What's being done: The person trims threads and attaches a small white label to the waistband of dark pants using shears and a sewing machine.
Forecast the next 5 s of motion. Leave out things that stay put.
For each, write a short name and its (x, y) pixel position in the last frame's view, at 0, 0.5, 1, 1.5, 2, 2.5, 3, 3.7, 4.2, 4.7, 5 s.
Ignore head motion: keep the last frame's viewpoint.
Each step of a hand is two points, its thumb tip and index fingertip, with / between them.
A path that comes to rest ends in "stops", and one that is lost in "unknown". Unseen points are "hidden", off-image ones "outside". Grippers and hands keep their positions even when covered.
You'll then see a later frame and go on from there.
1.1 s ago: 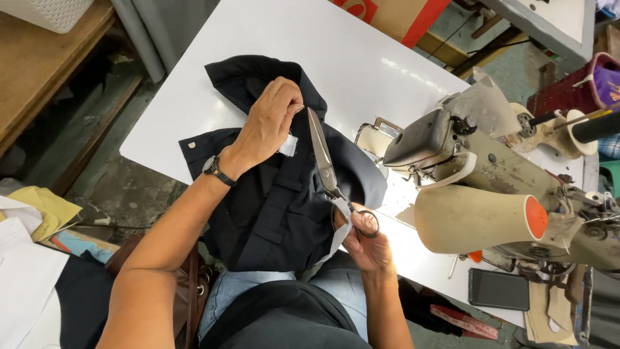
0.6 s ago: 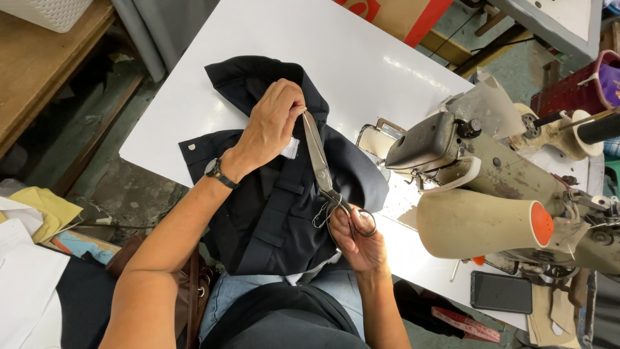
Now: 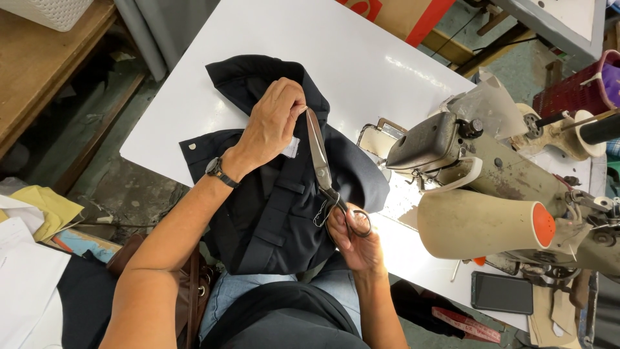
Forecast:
large metal shears: (326, 185) (377, 227) (434, 254) (431, 257) stops
dark pants: (286, 176) (290, 171) (295, 174) (297, 181) (298, 190) (299, 194) (300, 198) stops
left hand: (303, 101)/(299, 112) (283, 92)/(284, 109) (313, 127)/(313, 95) (316, 138)/(322, 108) (318, 133)/(325, 114) (325, 140)/(331, 126) (326, 148)/(335, 134) (328, 150)/(335, 137) (329, 149)/(337, 139) (328, 152)/(340, 144) (322, 147)/(330, 132)
right hand: (350, 210)/(341, 220) (394, 266)/(387, 256) (434, 254)/(431, 256) (405, 240)/(411, 229) (338, 153)/(327, 139) (339, 147)/(339, 141) (330, 152)/(337, 146) (334, 155)/(338, 152) (332, 158)/(334, 155) (344, 158)/(342, 158) (334, 161)/(334, 158)

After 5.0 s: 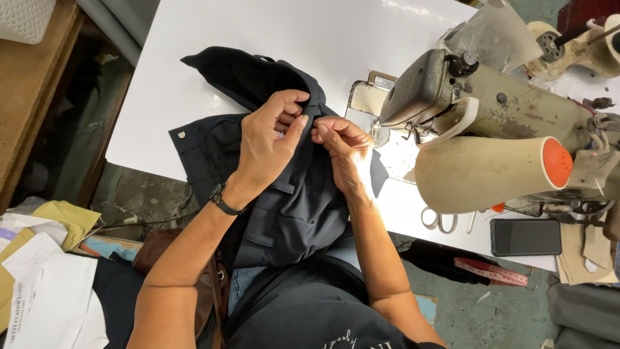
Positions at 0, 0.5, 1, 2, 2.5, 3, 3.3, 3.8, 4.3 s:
dark pants: (291, 177) (291, 182) (292, 185) (286, 175) (288, 170) (286, 153) (290, 153) (287, 148) (303, 148)
left hand: (301, 116)/(305, 98) (311, 119)/(317, 105) (313, 121)/(320, 110) (294, 103)/(303, 100) (300, 106)/(306, 96) (293, 105)/(296, 93) (290, 112)/(289, 90) (282, 116)/(280, 91) (318, 84)/(330, 80)
right hand: (322, 128)/(322, 124) (320, 126)/(323, 125) (321, 124)/(321, 125) (303, 125)/(313, 111) (303, 115)/(309, 107) (303, 106)/(305, 105) (299, 105)/(303, 102) (298, 106)/(303, 103) (319, 111)/(340, 76)

